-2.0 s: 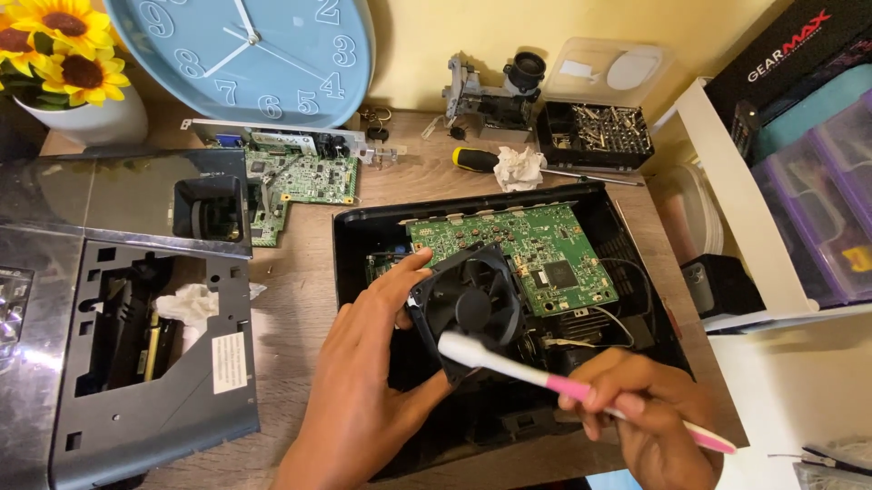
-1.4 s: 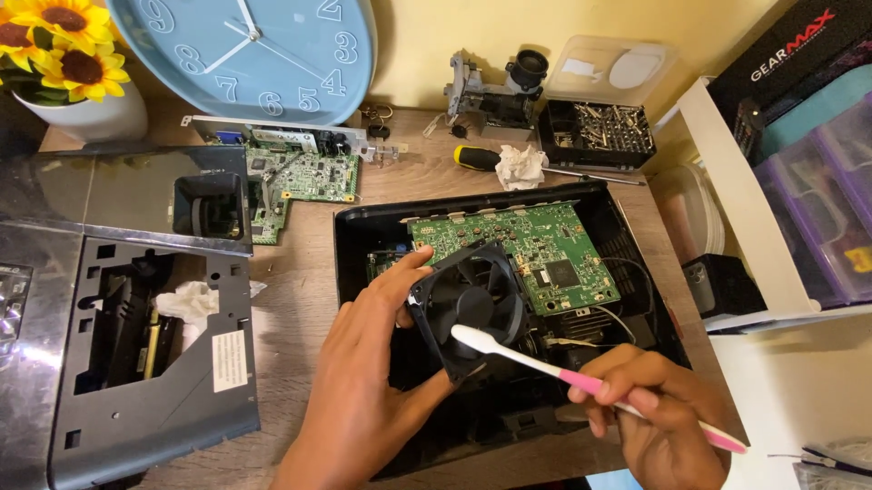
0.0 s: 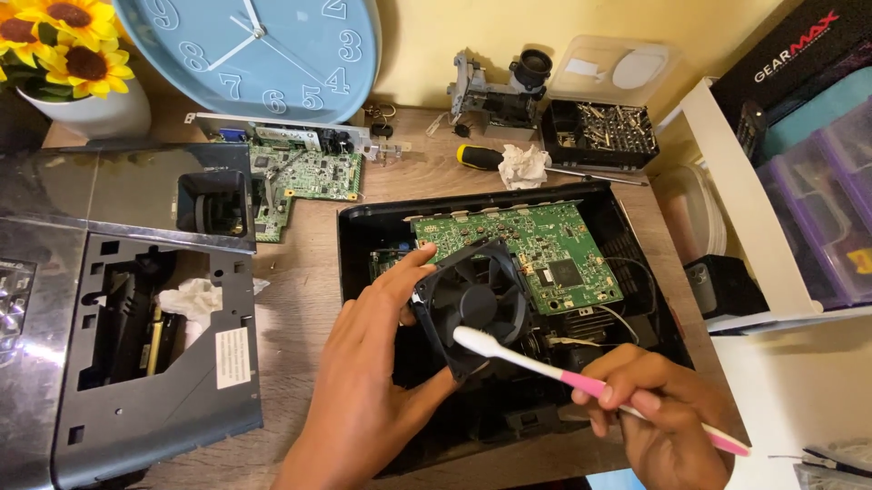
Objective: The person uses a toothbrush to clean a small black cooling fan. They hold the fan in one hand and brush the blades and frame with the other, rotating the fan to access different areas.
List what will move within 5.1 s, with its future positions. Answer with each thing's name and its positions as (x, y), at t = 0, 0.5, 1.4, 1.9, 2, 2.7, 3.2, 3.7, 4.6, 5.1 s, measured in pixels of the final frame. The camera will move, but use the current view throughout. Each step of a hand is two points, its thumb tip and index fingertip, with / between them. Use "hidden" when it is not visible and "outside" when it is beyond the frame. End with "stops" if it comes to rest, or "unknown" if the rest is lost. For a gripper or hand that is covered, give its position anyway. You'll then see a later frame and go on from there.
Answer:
right hand: (640, 393)/(605, 405) (639, 391)/(603, 400) (629, 416)/(603, 405) (632, 401)/(608, 396) (635, 398)/(609, 391) (628, 405)/(597, 405) (645, 416)/(616, 400) (610, 406)/(588, 391) (625, 425)/(598, 410) (622, 401)/(601, 386)

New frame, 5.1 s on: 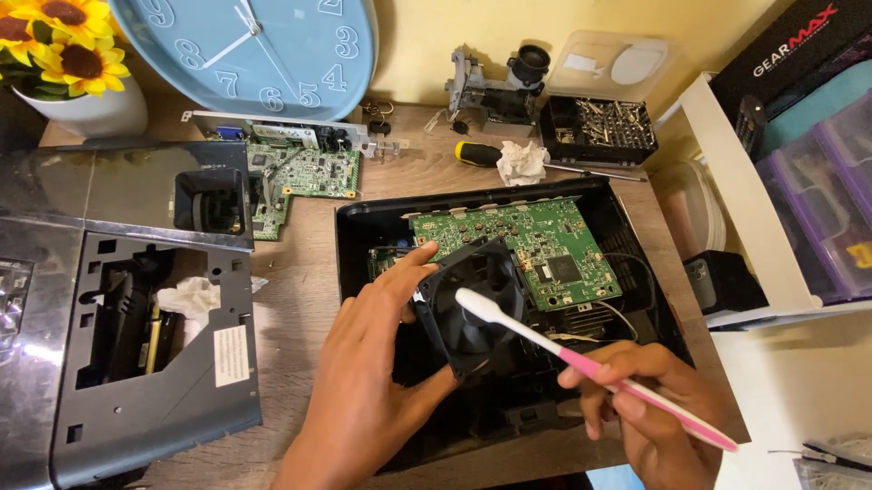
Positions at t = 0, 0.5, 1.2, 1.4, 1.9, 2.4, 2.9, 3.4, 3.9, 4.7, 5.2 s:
pink and white toothbrush: (595, 370) (585, 383) (598, 387) (602, 391) (592, 380) (605, 367) (604, 371) (613, 360) (620, 356) (590, 392) (591, 368)
left hand: (461, 361)/(441, 273) (464, 362)/(441, 268) (462, 356)/(432, 268) (463, 358)/(435, 268) (463, 360)/(438, 269) (486, 368)/(424, 250) (486, 372)/(421, 245) (484, 369)/(421, 245) (482, 366)/(424, 260) (478, 366)/(430, 266) (489, 375)/(436, 280)
right hand: (621, 396)/(599, 381) (608, 407)/(588, 400) (632, 402)/(602, 400) (639, 410)/(607, 407) (625, 397)/(595, 392) (637, 392)/(610, 390) (646, 393)/(615, 391) (640, 375)/(618, 374) (649, 372)/(624, 373) (622, 399)/(595, 404) (626, 394)/(602, 381)

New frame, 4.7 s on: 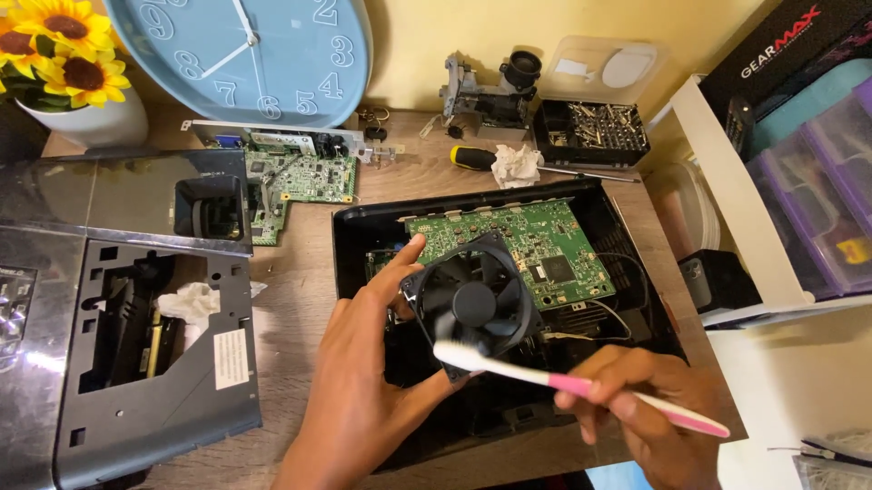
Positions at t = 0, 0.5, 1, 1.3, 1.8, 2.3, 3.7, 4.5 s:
small black cooling fan: (473, 305) (476, 310) (474, 309) (465, 299) (445, 295) (446, 313) (466, 357) (471, 350)
pink and white toothbrush: (582, 388) (582, 364) (601, 358) (612, 385) (622, 366) (581, 394) (573, 392) (616, 417)
left hand: (472, 364)/(423, 267) (483, 373)/(429, 280) (475, 367)/(428, 273) (471, 358)/(417, 266) (459, 350)/(406, 267) (452, 372)/(411, 285) (502, 430)/(483, 332) (481, 402)/(486, 353)
right hand: (613, 394)/(587, 400) (616, 389)/(593, 377) (631, 377)/(611, 381) (652, 391)/(622, 400) (666, 379)/(629, 384) (619, 418)/(594, 414) (618, 422)/(588, 411) (659, 438)/(619, 432)

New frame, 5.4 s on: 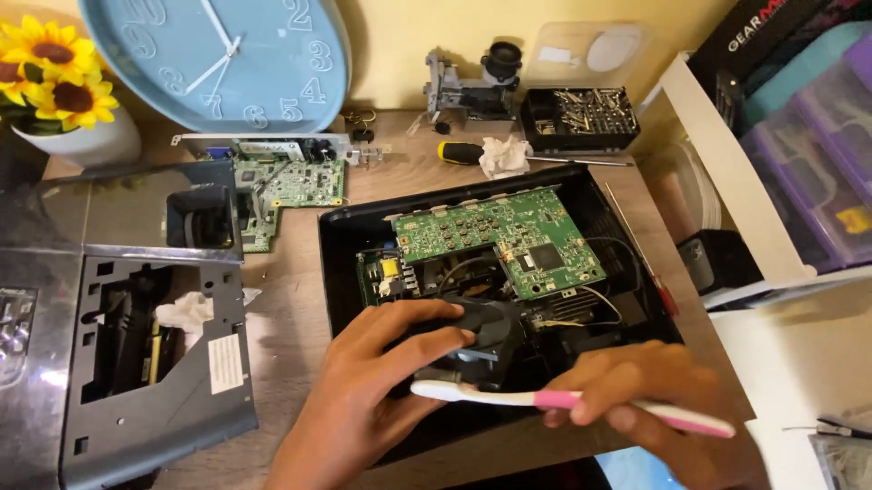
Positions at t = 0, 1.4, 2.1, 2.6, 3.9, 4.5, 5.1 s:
small black cooling fan: (470, 340) (458, 333) (458, 333) (488, 354) (485, 364) (472, 348) (462, 353)
pink and white toothbrush: (571, 402) (574, 360) (609, 365) (603, 297) (546, 378) (539, 406) (536, 414)
left hand: (467, 381)/(467, 338) (428, 352)/(436, 322) (421, 361)/(435, 318) (462, 399)/(466, 354) (431, 397)/(438, 353) (456, 396)/(430, 285) (489, 417)/(431, 295)
right hand: (610, 410)/(574, 420) (599, 381)/(561, 342) (640, 375)/(610, 362) (572, 356)/(581, 342) (531, 390)/(526, 316) (524, 410)/(526, 369) (513, 407)/(499, 393)

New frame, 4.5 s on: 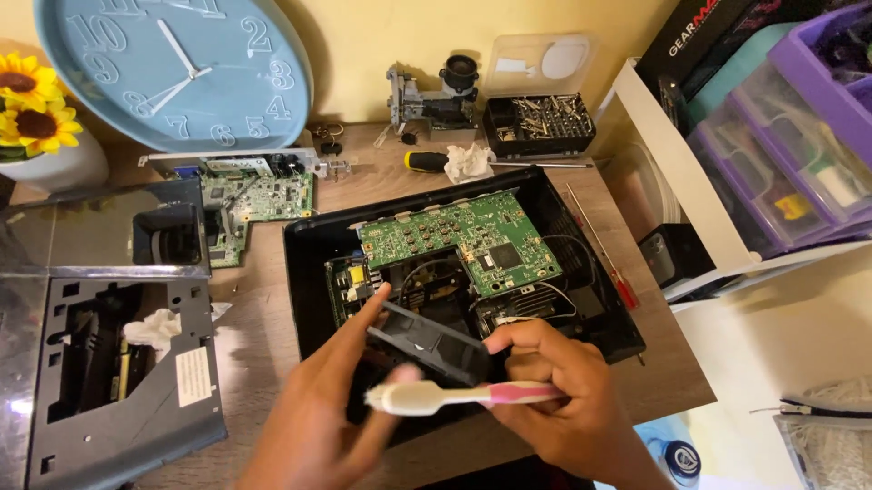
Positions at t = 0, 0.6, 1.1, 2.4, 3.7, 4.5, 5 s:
small black cooling fan: (429, 343) (420, 348) (401, 345) (394, 345) (409, 354) stops
pink and white toothbrush: (493, 393) (490, 401) (507, 372) (529, 392) (553, 396) (529, 399) (532, 388)
left hand: (416, 390)/(389, 285) (447, 408)/(392, 295) (421, 371)/(389, 288) (438, 380)/(397, 305) (448, 396)/(366, 308) (450, 399)/(374, 306) (451, 398)/(380, 314)
right hand: (479, 398)/(481, 360) (468, 396)/(456, 384) (521, 398)/(504, 370) (539, 397)/(505, 386) (571, 436)/(541, 425) (556, 422)/(535, 418) (557, 416)/(537, 405)

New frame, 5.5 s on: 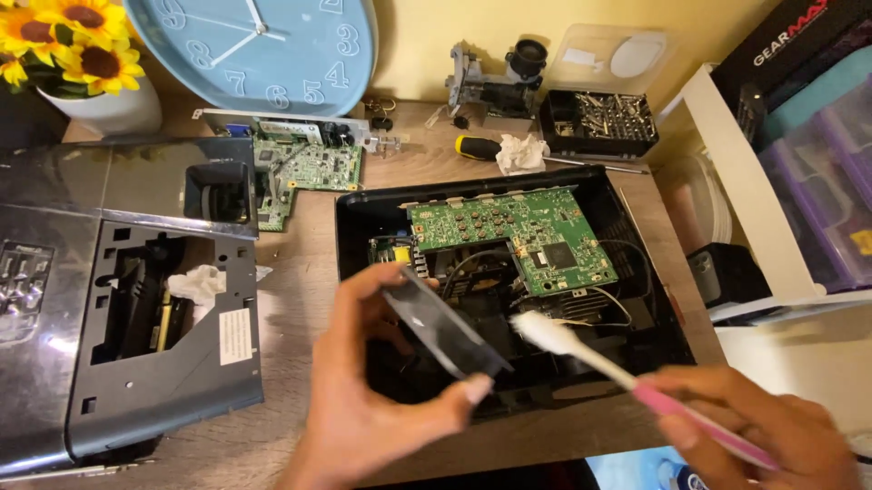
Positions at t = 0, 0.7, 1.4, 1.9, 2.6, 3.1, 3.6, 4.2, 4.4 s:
small black cooling fan: (443, 329) (448, 337) (409, 326) (385, 313) (376, 306) (382, 312) (343, 277) (406, 300) (404, 297)
pink and white toothbrush: (649, 395) (585, 389) (559, 405) (519, 398) (545, 387) (519, 381) (551, 380) (508, 372) (526, 371)
left hand: (478, 389)/(408, 271) (461, 367)/(404, 273) (391, 333)/(382, 272) (356, 320)/(377, 279) (338, 304)/(358, 266) (366, 319)/(365, 264) (276, 261)/(375, 254) (346, 271)/(418, 258) (344, 266)/(420, 256)
right hand: (664, 421)/(639, 390) (602, 475)/(566, 396) (577, 459)/(550, 398) (547, 408)/(523, 389) (583, 411)/(553, 369) (535, 406)/(526, 371) (575, 402)/(555, 372) (534, 399)/(513, 368) (543, 394)/(520, 367)

